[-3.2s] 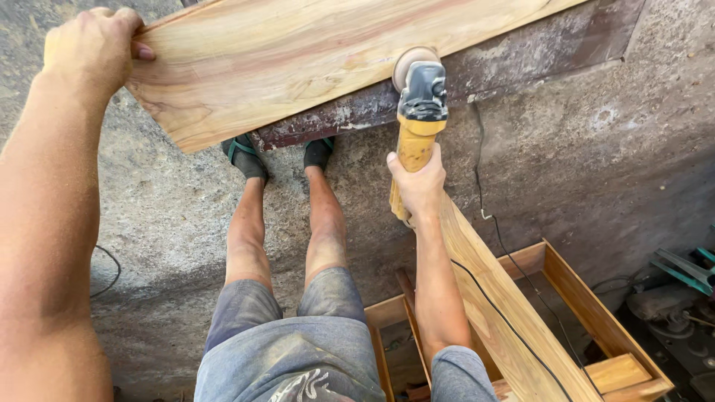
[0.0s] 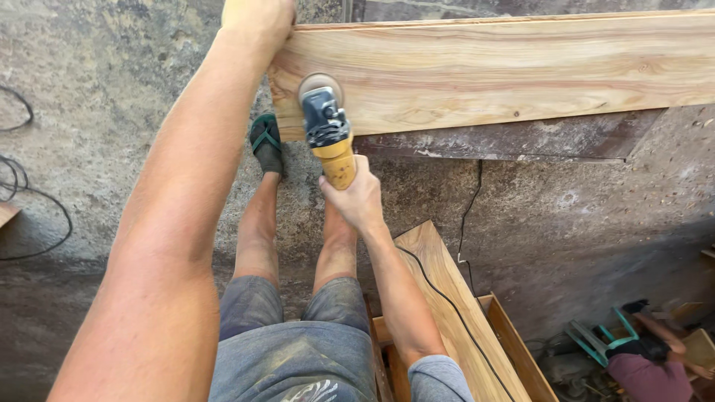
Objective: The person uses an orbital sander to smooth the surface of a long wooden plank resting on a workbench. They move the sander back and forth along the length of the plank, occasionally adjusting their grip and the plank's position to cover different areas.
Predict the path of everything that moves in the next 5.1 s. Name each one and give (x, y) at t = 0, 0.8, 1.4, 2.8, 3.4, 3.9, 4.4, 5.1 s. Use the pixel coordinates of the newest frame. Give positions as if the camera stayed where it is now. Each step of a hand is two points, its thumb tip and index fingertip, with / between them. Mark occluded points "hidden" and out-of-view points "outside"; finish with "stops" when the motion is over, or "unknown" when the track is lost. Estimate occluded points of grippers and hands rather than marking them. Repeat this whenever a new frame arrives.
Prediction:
yellow and black power sander: (331, 141) (370, 130) (401, 130) (277, 65) (370, 69) (411, 92) (334, 71) (412, 74)
left hand: (287, 16)/(287, 11) (267, 18)/(267, 13) (268, 19)/(268, 19) (254, 80)/(255, 76) (254, 81)/(254, 76) (252, 81)/(251, 76) (257, 80)/(257, 76) (259, 77)/(259, 74)
right hand: (325, 177)/(349, 161) (360, 170)/(381, 154) (388, 169)/(410, 152) (274, 113)/(305, 89) (342, 110)/(366, 94) (383, 124)/(405, 116) (316, 111)/(344, 97) (383, 106)/(407, 100)

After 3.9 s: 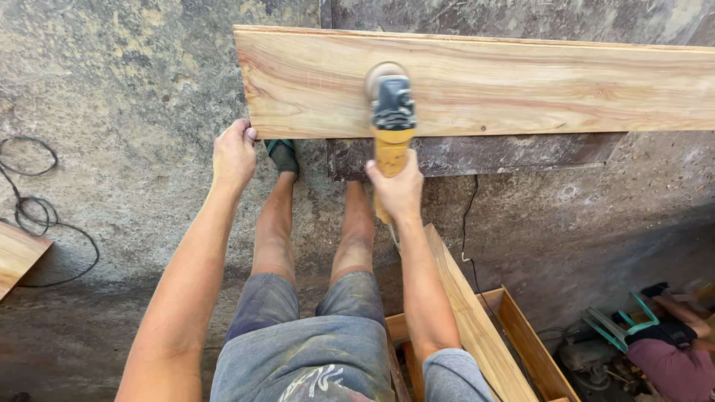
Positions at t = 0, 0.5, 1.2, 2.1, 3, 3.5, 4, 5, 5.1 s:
yellow and black power sander: (393, 132) (322, 120) (393, 117) (347, 116) (284, 100) (490, 106) (458, 111) (535, 128) (520, 127)
left hand: (252, 130)/(251, 125) (257, 128)/(257, 124) (258, 126)/(258, 122) (252, 127)/(253, 122) (244, 129)/(245, 125) (237, 125)/(236, 120) (238, 119)/(237, 115) (261, 126)/(230, 104) (314, 131)/(282, 84)
right hand: (370, 163)/(391, 153) (307, 157)/(333, 141) (368, 147)/(390, 139) (327, 152)/(350, 141) (282, 145)/(312, 126) (459, 137)/(478, 127) (427, 143)/(448, 132) (500, 154)/(515, 146) (492, 159)/(506, 150)

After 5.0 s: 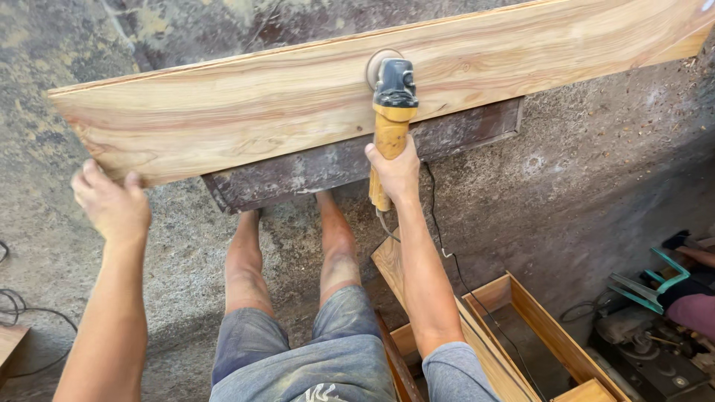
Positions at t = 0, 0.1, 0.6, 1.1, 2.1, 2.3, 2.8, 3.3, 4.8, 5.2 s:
yellow and black power sander: (393, 114) (380, 116) (428, 124) (345, 147) (466, 129) (486, 125) (419, 149) (416, 163) (477, 100) (357, 150)
left hand: (139, 174)/(99, 162) (192, 167)/(135, 132) (262, 156)/(239, 86) (262, 157)/(237, 85) (254, 156)/(225, 86) (253, 156)/(223, 87) (246, 158)/(211, 92) (246, 160)/(207, 94) (266, 146)/(225, 74) (216, 99)/(201, 47)
right hand: (365, 148)/(385, 135) (358, 155)/(378, 141) (404, 155)/(420, 146) (348, 180)/(367, 162) (443, 158)/(458, 148) (458, 150)/(472, 141) (413, 180)/(429, 164) (418, 187)/(434, 172) (445, 133)/(459, 121) (340, 184)/(358, 170)

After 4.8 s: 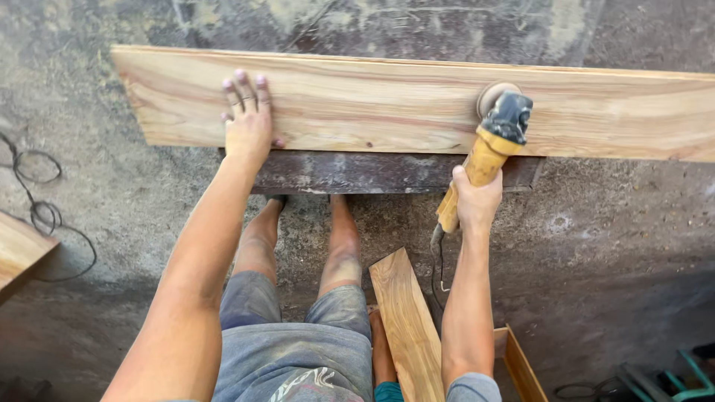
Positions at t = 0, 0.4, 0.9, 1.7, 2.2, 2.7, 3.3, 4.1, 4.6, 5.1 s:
yellow and black power sander: (495, 142) (364, 166) (232, 150) (327, 146) (271, 153) (415, 173) (471, 182) (507, 233) (478, 269) (470, 274)
long pale wooden plank: (419, 107) (419, 107) (419, 107) (419, 107) (419, 107) (419, 107) (419, 107) (395, 48) (395, 72) (412, 100)
left hand: (284, 144)/(259, 72) (247, 93)/(241, 45) unknown
right hand: (453, 168)/(473, 159) (339, 194)/(362, 185) (221, 184)/(248, 169) (300, 171)/(324, 165) (262, 187)/(290, 174) (392, 204)/(417, 195) (452, 215)/(470, 206) (471, 248)/(483, 240) (443, 279)/(454, 273) (433, 286)/(443, 281)

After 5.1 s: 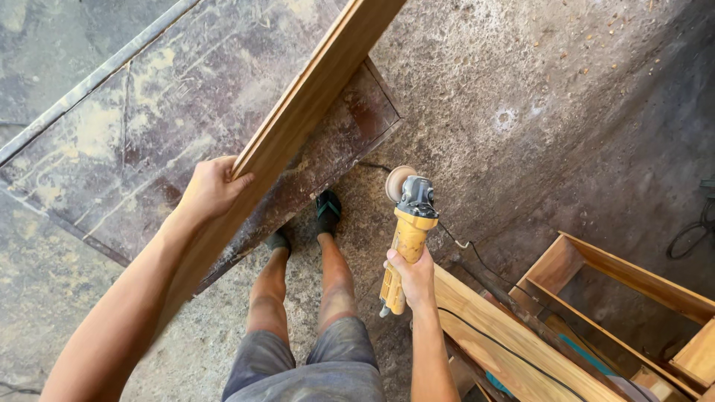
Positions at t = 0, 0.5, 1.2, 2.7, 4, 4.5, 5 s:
yellow and black power sander: (412, 223) (412, 218) (377, 196) (239, 216) (251, 187) (269, 181) (270, 168)
long pale wooden plank: (279, 140) (267, 149) (267, 168) stops
left hand: (250, 181)/(245, 165) (245, 204)/(249, 175) (315, 221)/(295, 200) (252, 234)/(242, 225) (264, 210)/(249, 200) (286, 198)/(270, 194) (288, 182)/(270, 176)
right hand: (390, 254)/(399, 245) (392, 250)/(400, 238) (366, 233)/(371, 218) (247, 249)/(254, 223) (264, 220)/(269, 196) (281, 215)/(290, 189) (290, 198)/(296, 172)

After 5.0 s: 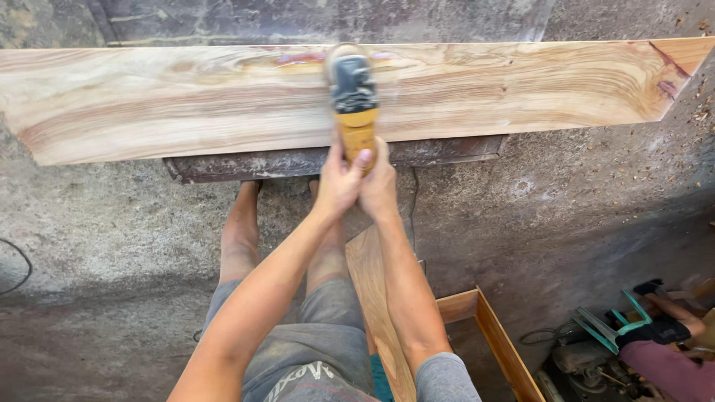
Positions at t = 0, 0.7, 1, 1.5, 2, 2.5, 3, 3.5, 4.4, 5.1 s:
yellow and black power sander: (355, 114) (345, 125) (246, 124) (307, 119) (346, 118) (354, 115) (330, 104) (386, 111) (50, 118) (11, 112)
left hand: (373, 150)/(346, 120) (350, 160)/(318, 124) (269, 160)/(245, 134) (313, 154)/(295, 127) (345, 154)/(325, 129) (362, 152)/(339, 125) (350, 144)/(332, 123) (381, 153)/(356, 109) (65, 158)/(54, 132) (17, 145)/(28, 127)
right hand: (351, 158)/(374, 136) (330, 165)/(351, 145) (262, 165)/(277, 141) (297, 162)/(316, 141) (324, 161)/(344, 142) (342, 158)/(359, 141) (334, 153)/(352, 130) (360, 151)/(371, 134) (57, 166)/(82, 145) (36, 160)/(59, 133)

